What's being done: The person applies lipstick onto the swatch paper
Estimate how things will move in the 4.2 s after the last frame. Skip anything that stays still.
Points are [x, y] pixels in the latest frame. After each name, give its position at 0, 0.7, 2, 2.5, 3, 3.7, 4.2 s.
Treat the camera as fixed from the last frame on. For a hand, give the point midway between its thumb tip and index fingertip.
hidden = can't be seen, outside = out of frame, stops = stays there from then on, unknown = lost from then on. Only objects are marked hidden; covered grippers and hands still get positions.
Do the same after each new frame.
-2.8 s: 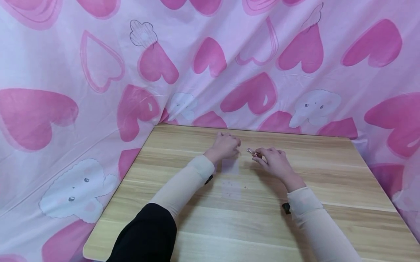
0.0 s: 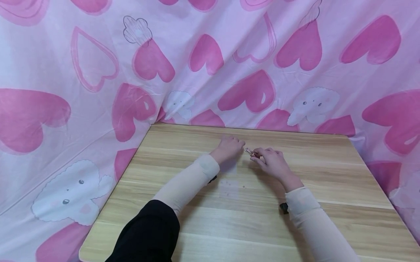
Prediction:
red lipstick in metallic tube: [253, 154] [254, 148] [252, 144] [252, 144] [251, 143] stops
left hand: [243, 149] [242, 140] [251, 140] stops
right hand: [253, 157] [253, 151] [250, 148] stops

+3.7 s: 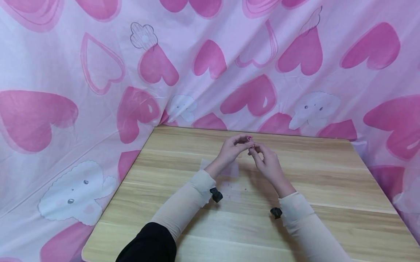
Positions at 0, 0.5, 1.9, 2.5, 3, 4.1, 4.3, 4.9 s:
red lipstick in metallic tube: [252, 144] [251, 144] [250, 145] [249, 148] [250, 148] [250, 150] [249, 151] [242, 155]
left hand: [254, 140] [253, 141] [252, 142] [251, 145] [247, 150] [211, 162] [208, 164] [209, 168]
right hand: [251, 149] [251, 149] [251, 150] [249, 152] [250, 154] [251, 157] [250, 158] [244, 160]

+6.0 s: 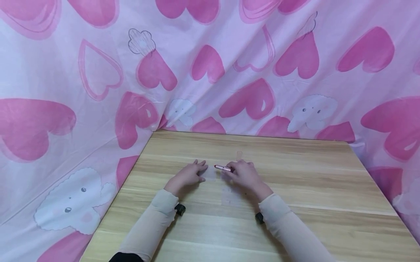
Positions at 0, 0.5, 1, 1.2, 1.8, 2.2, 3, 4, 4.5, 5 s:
red lipstick in metallic tube: [223, 168] [222, 167] [221, 169] [220, 169] [219, 169] [218, 170] [216, 171] [215, 173] stops
right hand: [224, 172] [224, 172] [222, 172] [221, 172] [219, 171] [218, 172] [216, 175] [215, 177] stops

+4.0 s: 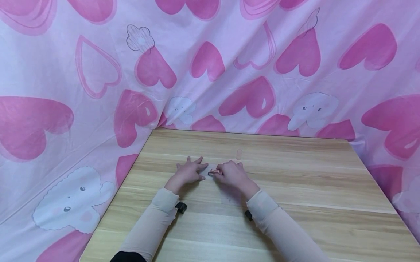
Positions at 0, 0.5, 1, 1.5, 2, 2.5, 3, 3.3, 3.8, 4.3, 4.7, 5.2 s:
red lipstick in metallic tube: [215, 172] [215, 173] [214, 174] [214, 175] [215, 175] [218, 175] [223, 174] [224, 174] [228, 173] [234, 171] stops
right hand: [216, 176] [215, 178] [216, 179] [216, 180] [216, 179] [219, 178] [223, 177] [224, 176] [230, 176] [235, 175] [236, 174] [237, 172]

